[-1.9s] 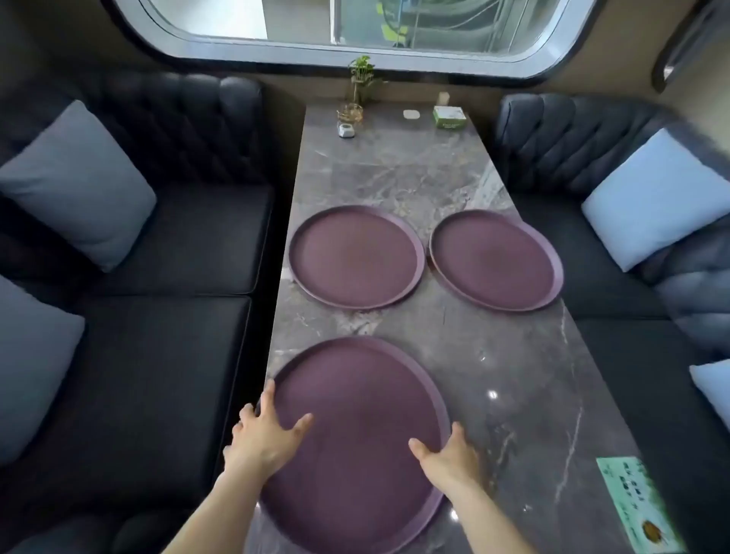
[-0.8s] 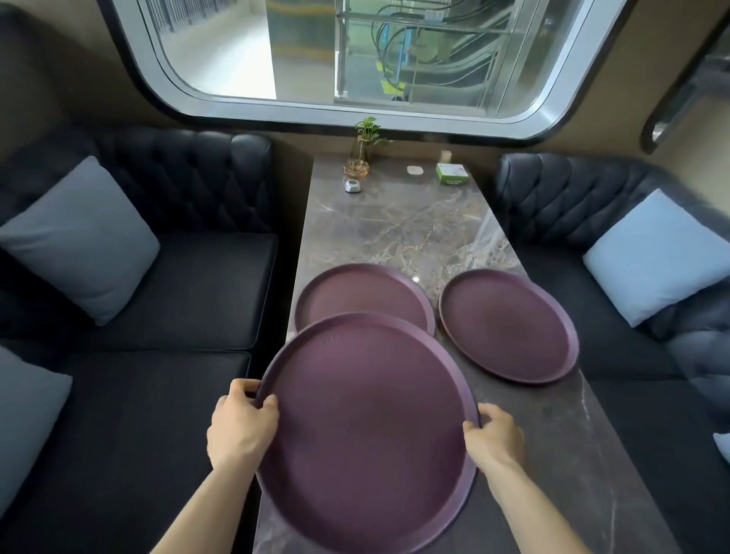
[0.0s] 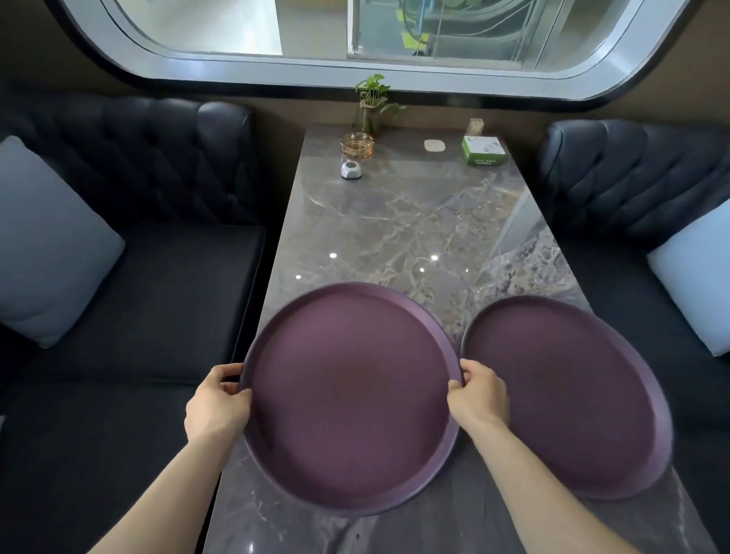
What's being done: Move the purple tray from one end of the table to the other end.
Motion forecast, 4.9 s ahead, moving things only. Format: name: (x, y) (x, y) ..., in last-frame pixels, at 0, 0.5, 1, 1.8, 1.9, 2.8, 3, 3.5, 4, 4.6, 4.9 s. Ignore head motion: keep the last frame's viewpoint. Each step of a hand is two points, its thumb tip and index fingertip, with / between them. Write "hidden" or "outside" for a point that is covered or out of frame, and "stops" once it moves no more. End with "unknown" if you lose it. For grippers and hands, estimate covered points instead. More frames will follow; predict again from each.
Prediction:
round purple tray: (351, 396) (352, 398) (348, 384) (348, 382) (348, 383) (491, 482) (553, 456) (572, 390) (572, 391) (570, 412) (551, 459)
left hand: (246, 394)/(246, 369) (252, 397)/(249, 376) (251, 375)/(251, 353) (257, 369)/(248, 364) (258, 370)/(248, 365) (370, 394)/(346, 381) (433, 385)/(416, 373) (475, 354)/(465, 350) (475, 358)/(467, 354) (493, 388)/(468, 376) (473, 468)/(443, 455)
right hand: (454, 380)/(463, 358) (448, 379)/(456, 362) (447, 373)/(449, 345) (447, 368)/(452, 352) (446, 369)/(451, 351) (669, 500)/(666, 468) (711, 477)/(705, 450) (681, 399)/(681, 382) (673, 395)/(674, 380) (663, 410)/(666, 426) (642, 432)/(643, 420)

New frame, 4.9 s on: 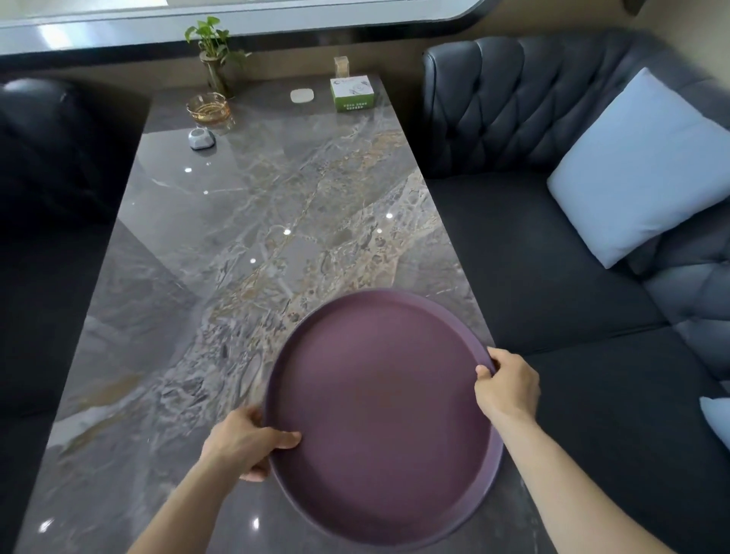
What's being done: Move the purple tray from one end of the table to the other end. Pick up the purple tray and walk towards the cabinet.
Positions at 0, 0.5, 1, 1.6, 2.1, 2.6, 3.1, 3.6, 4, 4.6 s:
round purple tray: (383, 417) (378, 424) (344, 430) outside hidden hidden hidden hidden hidden hidden
left hand: (297, 446)/(275, 438) (297, 405)/(263, 387) (228, 433)/(186, 407) outside unknown
right hand: (481, 369)/(487, 355) (458, 419)/(495, 411) (443, 388)/(478, 352) outside/(297, 552) unknown

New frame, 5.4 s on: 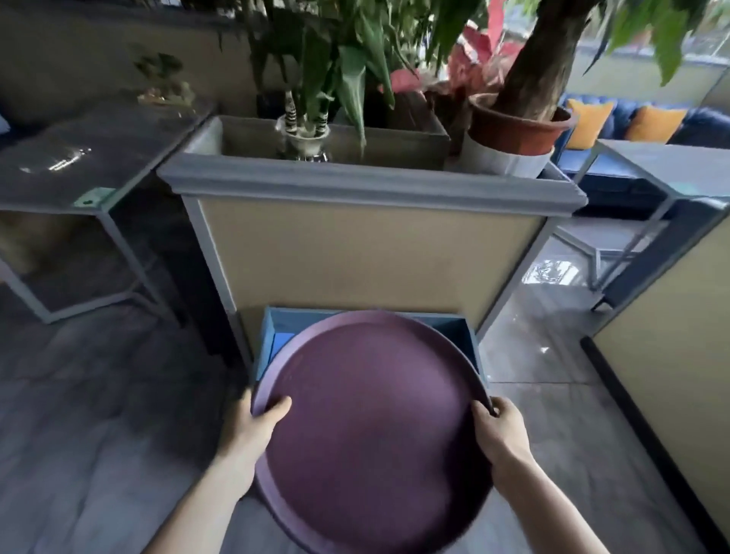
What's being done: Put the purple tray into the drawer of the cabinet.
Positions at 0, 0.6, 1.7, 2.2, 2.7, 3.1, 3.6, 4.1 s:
round purple tray: (373, 434) (368, 403) (373, 411) stops
left hand: (295, 398)/(280, 388) (306, 384)/(280, 386) (314, 392)/(296, 394) (316, 392)/(292, 393) (319, 388)/(299, 392) (314, 388)/(293, 380) (360, 405)/(339, 372) (355, 408)/(336, 375)
right hand: (475, 407)/(468, 407) (444, 371)/(445, 367) (443, 384)/(445, 382) (444, 385)/(446, 391) (446, 404)/(449, 407) (441, 401)/(461, 385) (403, 411)/(417, 382) (402, 409)/(414, 381)

